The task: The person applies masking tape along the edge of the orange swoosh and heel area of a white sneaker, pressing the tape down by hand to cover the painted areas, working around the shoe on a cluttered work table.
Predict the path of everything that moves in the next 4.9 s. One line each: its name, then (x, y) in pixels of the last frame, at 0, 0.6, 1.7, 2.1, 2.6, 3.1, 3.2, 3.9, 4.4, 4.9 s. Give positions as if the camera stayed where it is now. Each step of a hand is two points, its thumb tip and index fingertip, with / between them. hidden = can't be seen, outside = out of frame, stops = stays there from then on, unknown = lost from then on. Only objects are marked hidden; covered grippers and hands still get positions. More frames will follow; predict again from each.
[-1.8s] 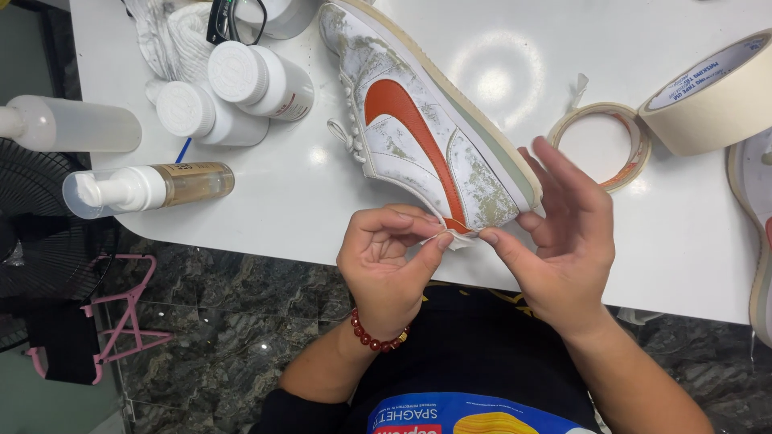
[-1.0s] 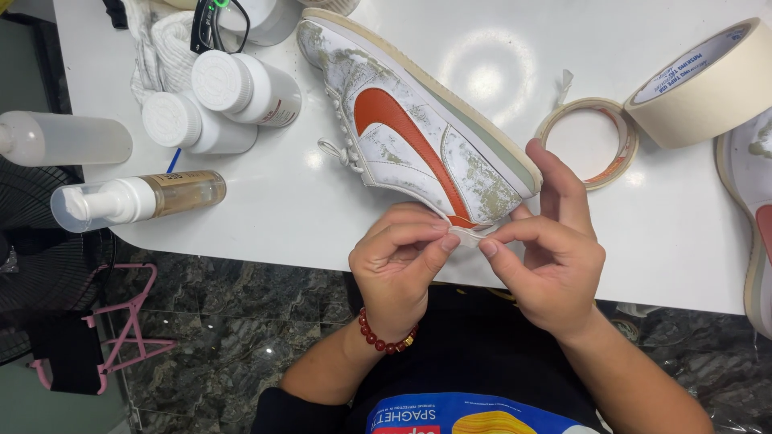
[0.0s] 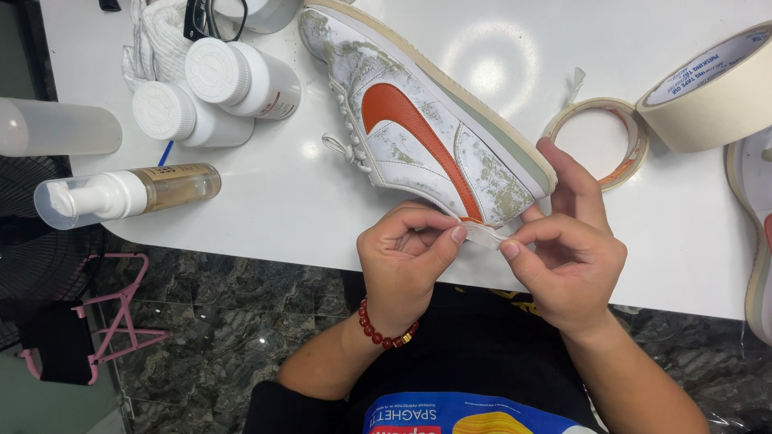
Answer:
short strip of masking tape: (482, 235) (486, 238) (488, 252) (485, 254) (485, 247) (502, 231) (502, 231) (511, 222) (505, 209) (501, 238)
left hand: (457, 233)/(453, 221) (452, 239)/(450, 218) (473, 253)/(465, 244) (479, 263)/(477, 243) (469, 241)/(441, 231) (478, 255)/(474, 224) (489, 262)/(479, 228) (470, 233)/(459, 210) (475, 230)/(464, 210) (468, 231)/(466, 213)
right hand: (503, 242)/(507, 237) (511, 245)/(513, 244) (522, 249)/(506, 232) (492, 253)/(493, 243) (496, 244)/(497, 239) (527, 232)/(517, 225) (528, 232)/(518, 227) (530, 228)/(524, 222) (526, 213)/(524, 209) (522, 234)/(523, 232)

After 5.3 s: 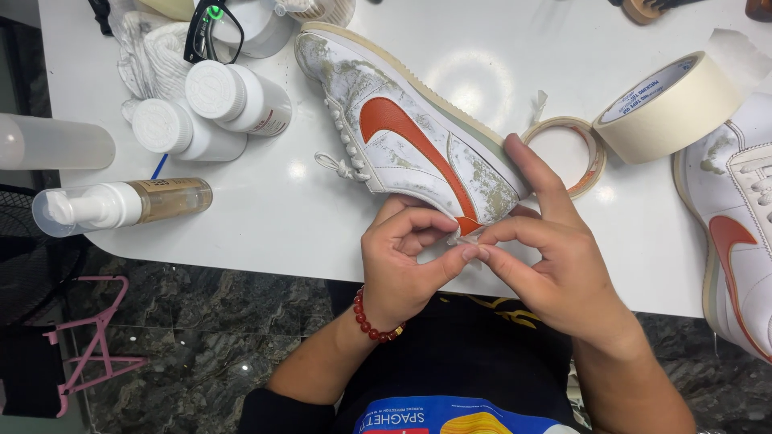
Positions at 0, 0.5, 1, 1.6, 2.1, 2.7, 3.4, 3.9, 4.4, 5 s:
short strip of masking tape: (467, 244) (470, 246) (474, 233) (473, 235) (479, 236) (479, 234) (478, 231) stops
left hand: (470, 247)/(457, 226) (447, 237)/(447, 235) (449, 227)/(446, 227) (453, 236)/(449, 227) (462, 239)/(452, 227) (462, 244)/(443, 216) (458, 236)/(451, 227) (454, 233)/(447, 230) stops
right hand: (482, 252)/(480, 241) (472, 263)/(479, 231) (491, 241)/(485, 238) (490, 237)/(487, 234) (488, 246)/(485, 241) (501, 247)/(492, 247) (492, 242)/(488, 237) (490, 237)/(489, 234) (488, 234)/(490, 232) (490, 231)/(489, 230)

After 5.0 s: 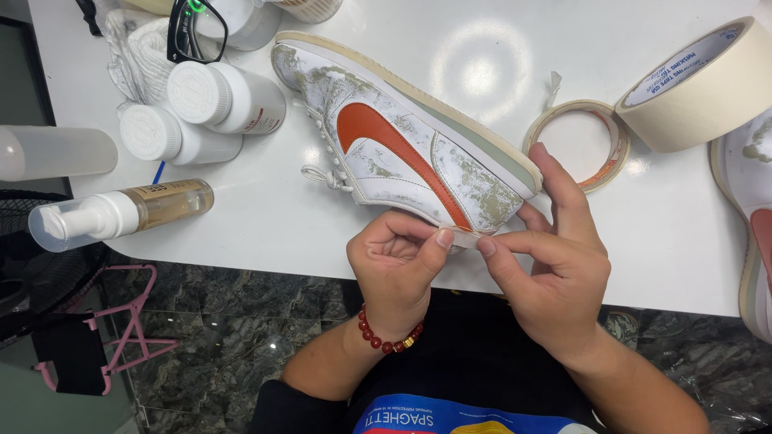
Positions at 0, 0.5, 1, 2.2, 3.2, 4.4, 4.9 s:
left hand: (442, 234)/(436, 233) (439, 233)/(433, 234) (439, 232)/(430, 232) (433, 236)/(425, 232) (439, 235)/(423, 236) (431, 232)/(417, 232) (432, 233)/(416, 233)
right hand: (481, 239)/(481, 238) (480, 237)/(484, 231) (478, 235)/(483, 232) (479, 244)/(487, 242) (479, 241)/(487, 235) (485, 242)/(515, 241) (489, 239)/(520, 233)

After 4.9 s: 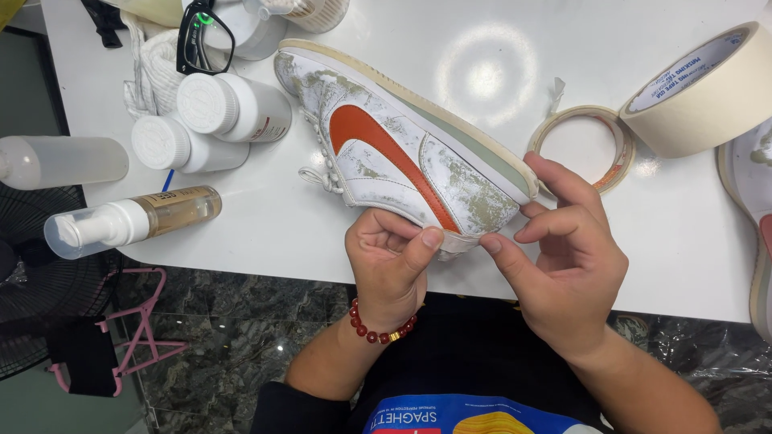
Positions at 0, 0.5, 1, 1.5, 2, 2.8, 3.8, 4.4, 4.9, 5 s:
short strip of masking tape: (458, 242) (463, 241) (465, 235) (470, 232) (466, 233) (452, 226) (444, 237) (454, 240) stops
left hand: (430, 234)/(414, 235) (446, 238)/(431, 236) (452, 237)/(442, 233) (460, 232)/(454, 227) (455, 229)/(428, 224) (458, 233)/(422, 215) (455, 258)/(417, 210) (434, 234)/(420, 213) (429, 227)/(418, 212) (429, 228)/(418, 212)
right hand: (485, 239)/(515, 233) (477, 237)/(512, 226) (475, 224)/(513, 216) (478, 217)/(515, 212) (477, 224)/(515, 221) (472, 223)/(515, 224) (474, 233)/(512, 229) (479, 232)/(515, 228) (474, 233)/(510, 231) (474, 234)/(508, 230)

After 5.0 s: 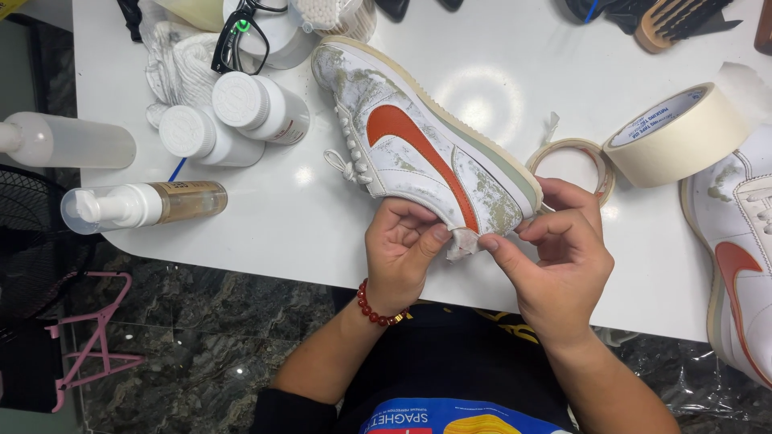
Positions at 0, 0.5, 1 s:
short strip of masking tape: (462, 242) (455, 249) (444, 255)
left hand: (440, 231)/(430, 216) (443, 242)/(430, 221) (438, 248)/(418, 226)
right hand: (488, 237)/(519, 235) (469, 241)/(502, 233) (452, 257)/(487, 246)

